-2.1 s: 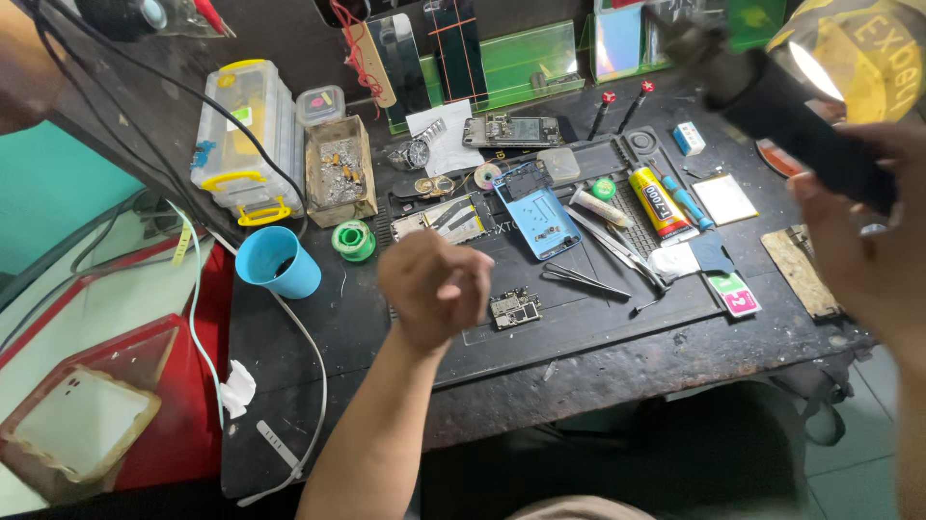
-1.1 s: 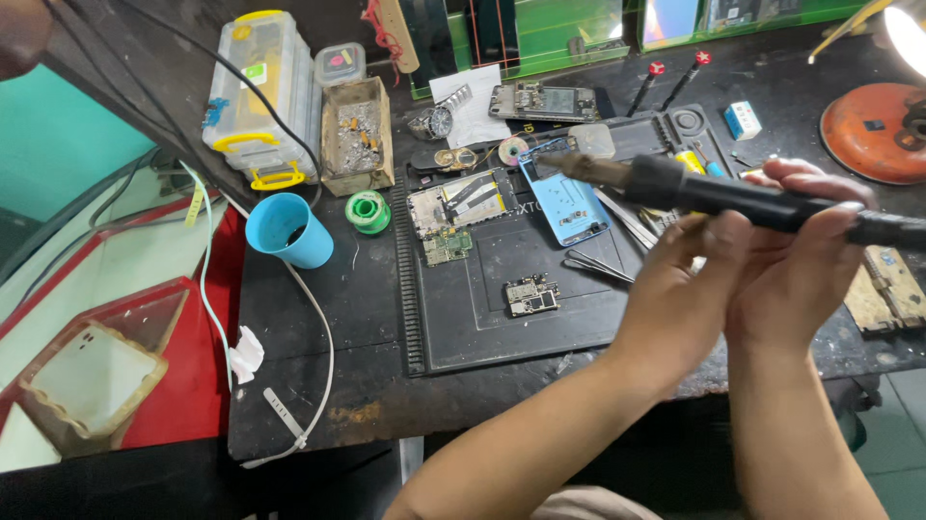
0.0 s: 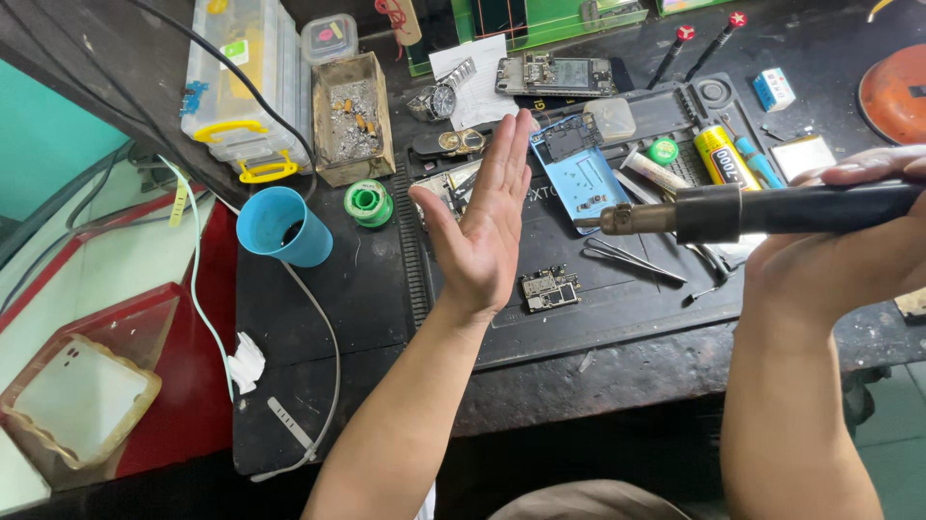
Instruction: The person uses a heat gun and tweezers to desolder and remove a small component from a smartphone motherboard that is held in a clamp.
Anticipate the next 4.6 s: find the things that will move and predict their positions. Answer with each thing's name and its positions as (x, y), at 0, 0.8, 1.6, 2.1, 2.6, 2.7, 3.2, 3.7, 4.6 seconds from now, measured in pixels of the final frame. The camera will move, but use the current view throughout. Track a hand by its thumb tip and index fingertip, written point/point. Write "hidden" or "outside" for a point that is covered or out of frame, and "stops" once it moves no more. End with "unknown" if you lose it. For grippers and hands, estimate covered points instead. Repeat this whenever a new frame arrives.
black heat gun with metal nozzle: (774, 211) (788, 211) (808, 211) (813, 118) (780, 153) (787, 160) (797, 182) (813, 165) hidden
left hand: (414, 206)/(514, 123) (412, 201)/(514, 120) (554, 198)/(546, 132) (559, 203)/(539, 128) (563, 204)/(542, 135) (567, 206)/(544, 134) (550, 190)/(518, 121) (514, 159)/(470, 101) (428, 146)/(473, 100)
right hand: outside/(896, 189) outside/(876, 210) outside/(909, 205) outside outside/(856, 126) outside/(870, 134) (913, 152)/(875, 154) outside/(892, 146) unknown

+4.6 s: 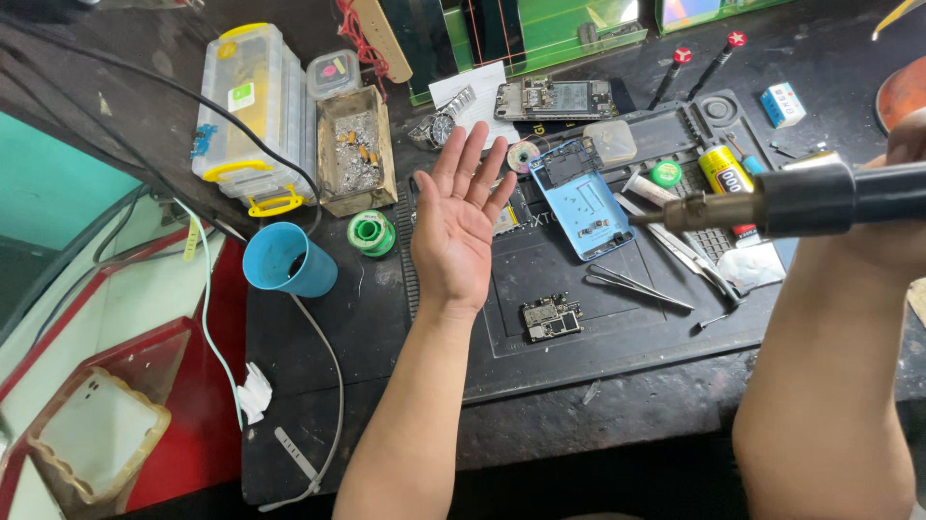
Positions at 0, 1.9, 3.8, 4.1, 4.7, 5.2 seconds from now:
left hand: (419, 185)/(464, 137) (387, 190)/(462, 138) (558, 230)/(539, 157) (555, 226)/(530, 155) (559, 227)/(534, 154) (438, 191)/(522, 143)

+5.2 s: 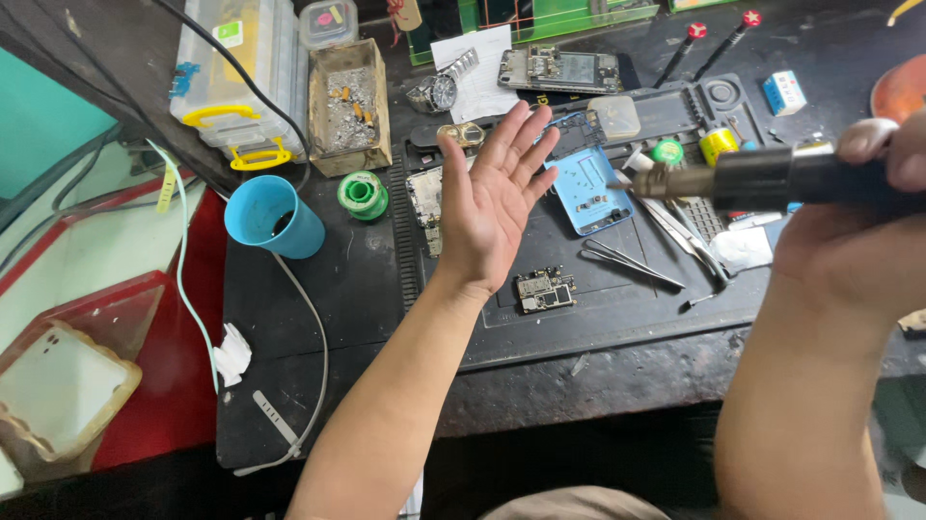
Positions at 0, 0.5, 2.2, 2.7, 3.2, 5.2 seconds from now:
black heat gun with metal nozzle: (803, 176) (763, 195) (818, 142) (695, 152) (730, 159) (780, 190)
left hand: (440, 151)/(529, 109) (493, 173)/(502, 103) (738, 254)/(804, 151) (739, 184)/(724, 149) (754, 221)/(767, 195) (785, 335)/(780, 230)
right hand: outside/(925, 194) outside/(897, 197) (833, 205)/(848, 112) (666, 270)/(688, 267) (680, 291)/(694, 292) (881, 229)/(917, 180)

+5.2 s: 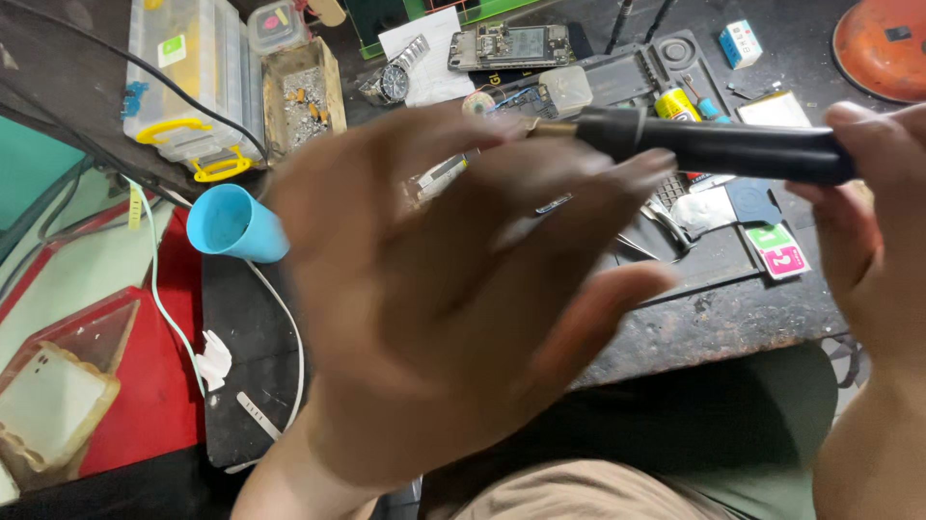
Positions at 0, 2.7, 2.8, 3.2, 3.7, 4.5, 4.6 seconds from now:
worn beige circuit board clamp: (882, 221) (882, 221) (882, 221) (882, 221) (882, 221) (906, 191) (894, 193)

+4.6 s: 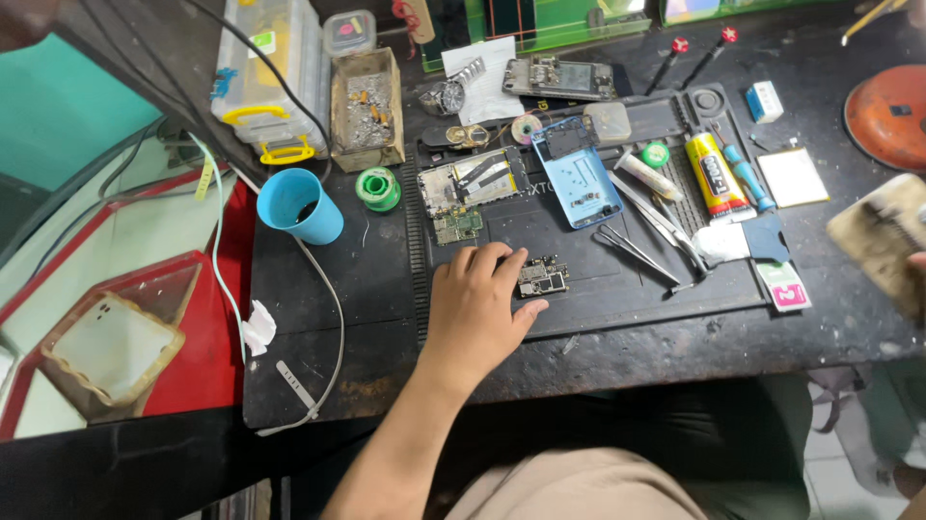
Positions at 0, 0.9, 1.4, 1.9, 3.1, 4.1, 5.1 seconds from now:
small smartphone motherboard: (543, 276) (486, 250) (451, 259) (517, 272) (535, 287) (563, 271) (534, 276)
worn beige circuit board clamp: (886, 243) (509, 285) (506, 272) (506, 272) (506, 272) (511, 261) (519, 269)
left hand: (544, 315)/(524, 266) (492, 279)/(468, 239) (465, 281)/(431, 264) (535, 303)/(487, 279) (539, 323)/(511, 290) (527, 293)/(516, 276) (510, 277)/(510, 273)
right hand: (895, 253)/(875, 264) (525, 289)/(532, 276) (591, 310)/(595, 301) (556, 308)/(539, 302) (563, 303)/(555, 302) (579, 307)/(578, 305) (558, 309)/(554, 313)

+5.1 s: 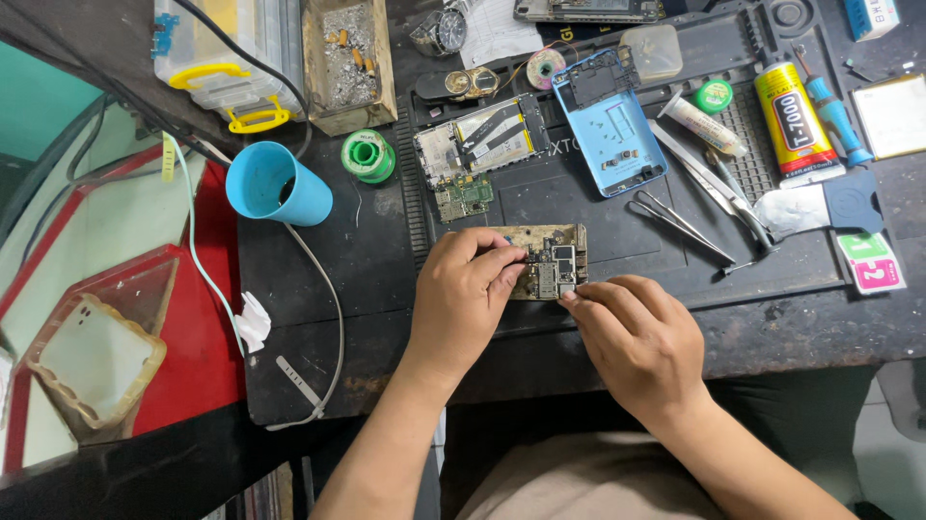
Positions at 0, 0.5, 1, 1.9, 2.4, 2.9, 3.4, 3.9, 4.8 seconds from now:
right hand: (581, 308)/(575, 313) (582, 301)/(582, 313) (578, 301)/(580, 312) (559, 304)/(566, 266) (549, 300)/(536, 231) (545, 298)/(535, 237) (550, 298)/(538, 235) (551, 298)/(541, 236) (546, 308)/(539, 230)

